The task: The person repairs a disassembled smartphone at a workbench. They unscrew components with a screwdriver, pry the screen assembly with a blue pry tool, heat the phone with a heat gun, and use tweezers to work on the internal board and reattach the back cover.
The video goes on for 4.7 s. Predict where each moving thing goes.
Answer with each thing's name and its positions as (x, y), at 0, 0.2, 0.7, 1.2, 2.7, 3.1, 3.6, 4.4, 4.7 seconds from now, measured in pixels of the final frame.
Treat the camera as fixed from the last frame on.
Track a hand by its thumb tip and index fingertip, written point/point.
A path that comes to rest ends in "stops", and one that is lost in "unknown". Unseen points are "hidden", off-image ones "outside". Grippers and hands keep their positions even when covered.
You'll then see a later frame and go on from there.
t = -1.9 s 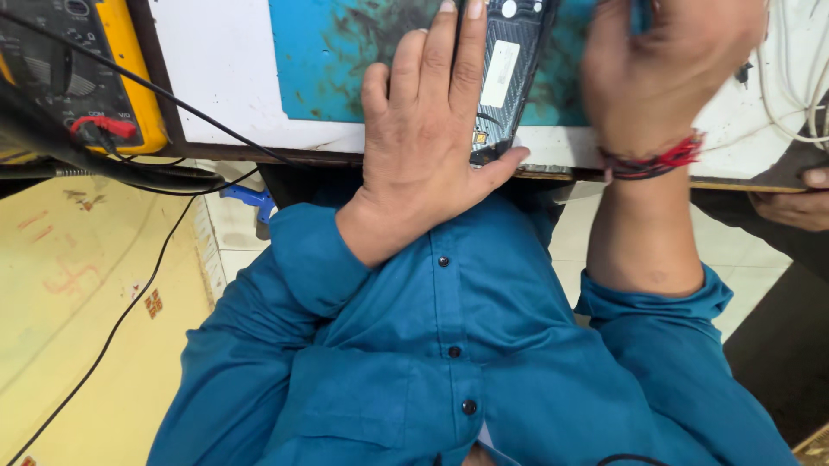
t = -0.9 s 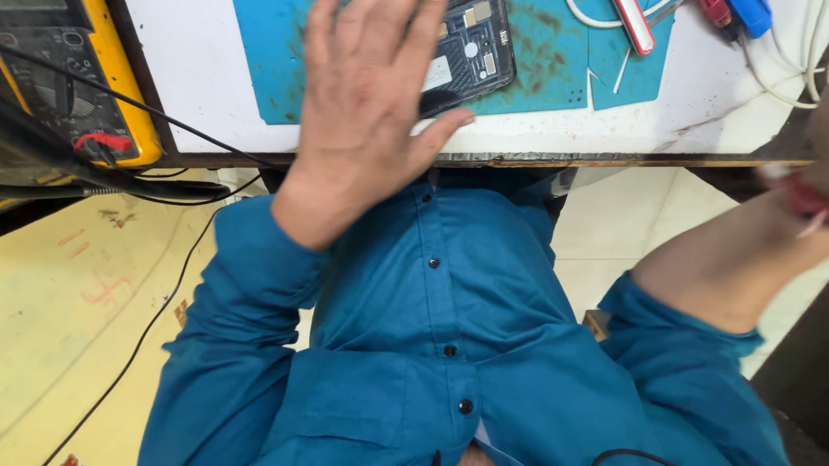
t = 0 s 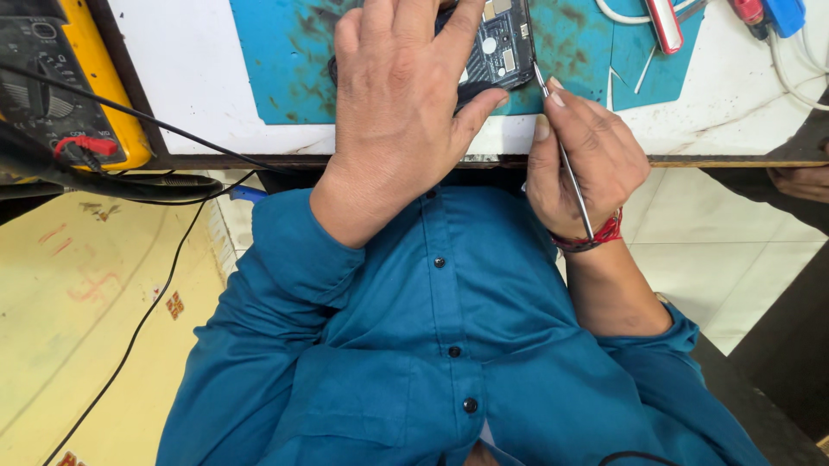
black smartphone frame: (434, 52) (433, 51) (437, 58) (433, 61) (441, 41) (441, 36) (442, 35) (438, 45) (438, 43)
metal tweezers: (563, 153) (563, 153) (557, 130) (561, 131) (580, 140) (594, 147) (597, 107) (593, 54) (602, 37)
left hand: (498, 95)/outside (500, 91)/outside (497, 96)/outside (496, 97)/(479, 1) (504, 89)/outside (506, 91)/outside stops
right hand: (548, 118)/(553, 96) (547, 115)/(553, 91) (539, 91)/(542, 70) (546, 85)/(548, 60) (555, 78)/(556, 52) (565, 70)/(566, 50) (572, 48)/(575, 33) (559, 18)/outside (556, 7)/outside

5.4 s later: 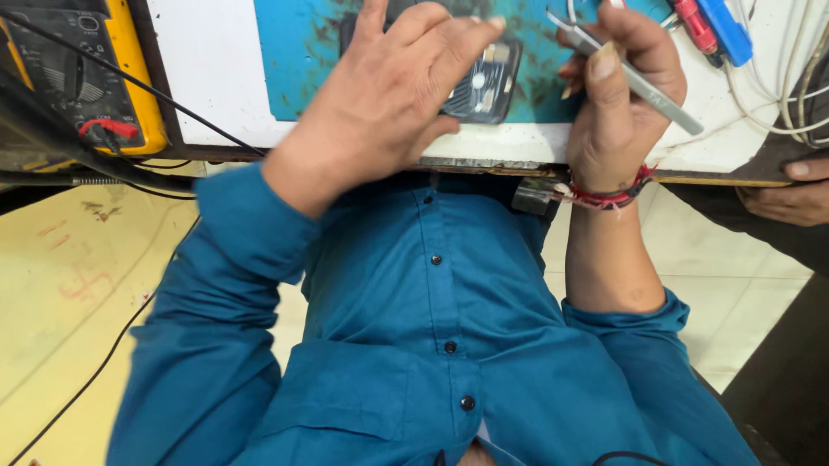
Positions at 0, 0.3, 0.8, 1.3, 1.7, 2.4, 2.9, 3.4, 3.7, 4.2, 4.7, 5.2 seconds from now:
black smartphone frame: (430, 70) (428, 51) (423, 53) (418, 50) (405, 31) (406, 44) stops
metal tweezers: (624, 73) (567, 166) (564, 132) (558, 102) (587, 125) (539, 149) (538, 142) (534, 142) (538, 144) (569, 127) (546, 134) (540, 130)
left hand: (451, 124)/(488, 19) (473, 144)/(492, 116) (501, 125)/(488, 56) (493, 118)/(482, 56) (456, 120)/(461, 70) (463, 131)/(482, 87) (464, 129)/(486, 81) (468, 131)/(480, 83) (470, 128)/(483, 83) (469, 128)/(487, 78) (467, 120)/(485, 72) (467, 118)/(484, 80)
right hand: (603, 62)/(608, 25) (533, 158)/(529, 139) (540, 98)/(540, 78) (516, 72)/(515, 53) (542, 100)/(540, 82) (520, 114)/(517, 102) (514, 104)/(509, 88) (510, 98)/(502, 82) (510, 99)/(501, 80) (539, 103)/(538, 78) (516, 102)/(513, 87) (512, 94)/(506, 79)

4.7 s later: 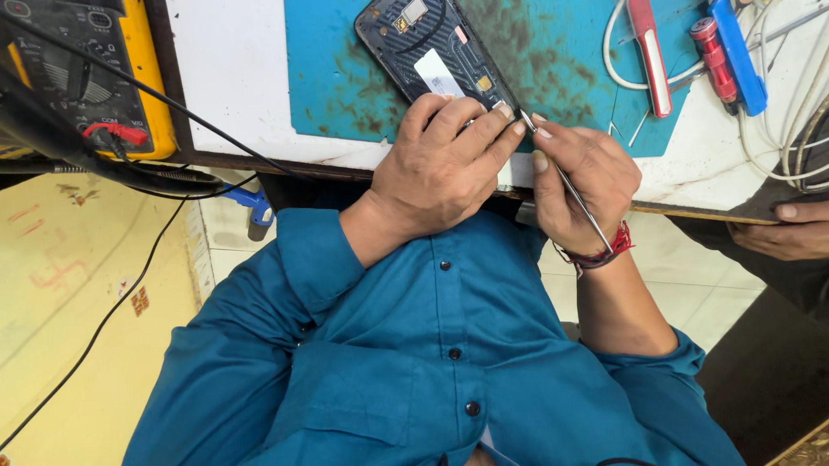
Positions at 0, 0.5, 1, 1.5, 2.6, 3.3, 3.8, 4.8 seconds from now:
metal tweezers: (567, 181) (563, 178) (551, 161) (551, 166) (536, 141) (558, 143) (642, 193) (609, 53)
left hand: (492, 159)/(516, 118) (491, 155)/(512, 122) (485, 157)/(504, 130) (488, 161)/(505, 132) (481, 158)/(499, 130) (489, 155)/(508, 130) (494, 164)/(510, 130) (476, 185)/(492, 56)
right hand: (541, 147)/(541, 134) (538, 139)/(535, 127) (526, 129)/(523, 112) (530, 130)/(525, 114) (514, 114)/(511, 97) (525, 105)/(520, 87) (596, 144)/(595, 126) (598, 69)/(616, 50)

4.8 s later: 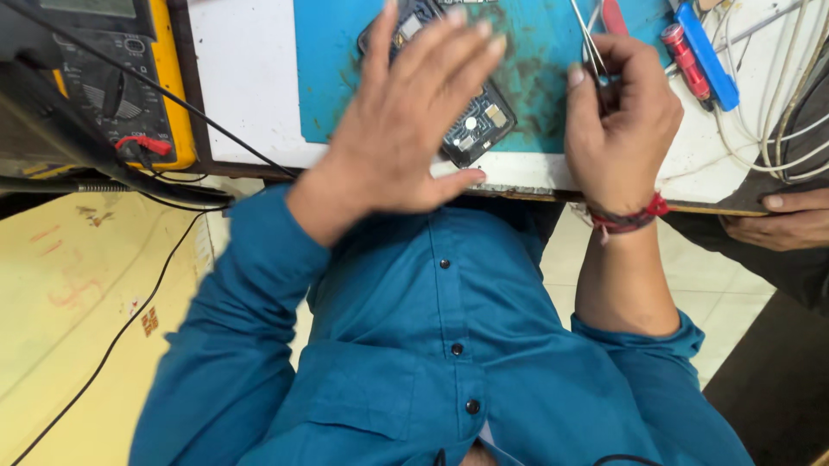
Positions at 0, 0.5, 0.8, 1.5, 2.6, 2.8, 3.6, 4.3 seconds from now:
black smartphone frame: (438, 80) (431, 99) (430, 100) (439, 103) (442, 90) stops
metal tweezers: (593, 52) (627, 86) (615, 113) (598, 102) (561, 92) (565, 97) (563, 122) (558, 133)
left hand: (477, 178)/(487, 56) (451, 166)/(453, 43) (440, 163)/(446, 32) (468, 148)/(436, 49) (485, 131)/(467, 39) stops
right hand: (584, 67)/(599, 48) (609, 84)/(588, 101) (594, 97)/(596, 102) (552, 86)/(568, 62) (525, 56)/(531, 41) (536, 59)/(540, 45) (534, 77)/(537, 58) (530, 83)/(535, 66)

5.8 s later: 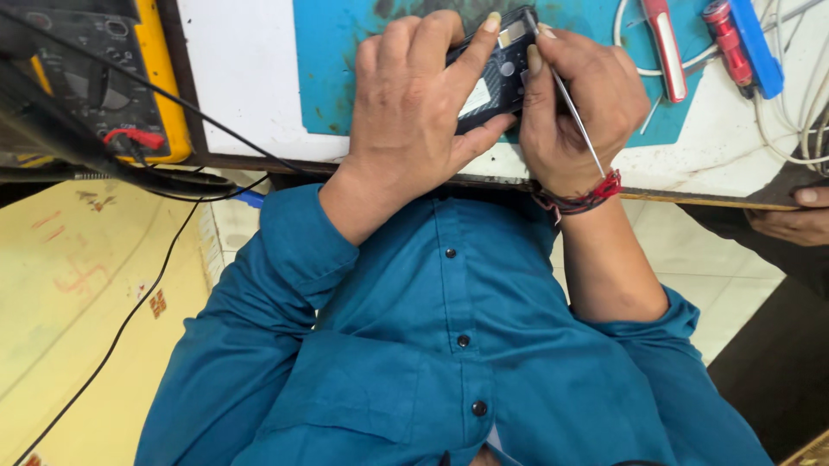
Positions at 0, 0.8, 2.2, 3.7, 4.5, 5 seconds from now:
black smartphone frame: (453, 85) (457, 86) (457, 90) (458, 92) (469, 105) (474, 105)
metal tweezers: (566, 98) (594, 162) (598, 82) (604, 103) (607, 96) (557, 123)
left hand: (496, 125)/(487, 29) (499, 126)/(488, 29) (498, 129)/(493, 25) (505, 127)/(487, 29) (492, 204)/(467, 63) (486, 197)/(466, 35)
right hand: (544, 57)/(548, 48) (560, 89)/(565, 80) (551, 48)/(558, 38) (558, 88)/(595, 67) (583, 81)/(627, 4) (539, 101)/(549, 59)

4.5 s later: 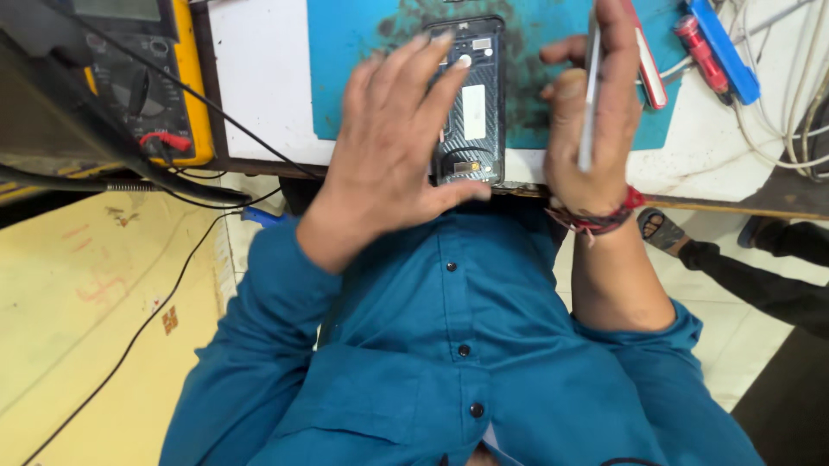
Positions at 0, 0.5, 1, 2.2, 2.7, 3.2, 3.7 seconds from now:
metal tweezers: (591, 88) (546, 117) (522, 113) (519, 121) (520, 110) (549, 73) (534, 94)
left hand: (489, 196)/(460, 61) (485, 195)/(461, 41) (496, 182)/(461, 43) (498, 166)/(460, 39) (502, 173)/(457, 43) (494, 187)/(464, 40) (494, 184)/(462, 41)
right hand: (567, 74)/(602, 6) (529, 97)/(536, 59) (504, 84)/(501, 53) (507, 82)/(499, 58) (494, 64)/(487, 32) (508, 44)/(504, 27) (507, 53)/(504, 36)

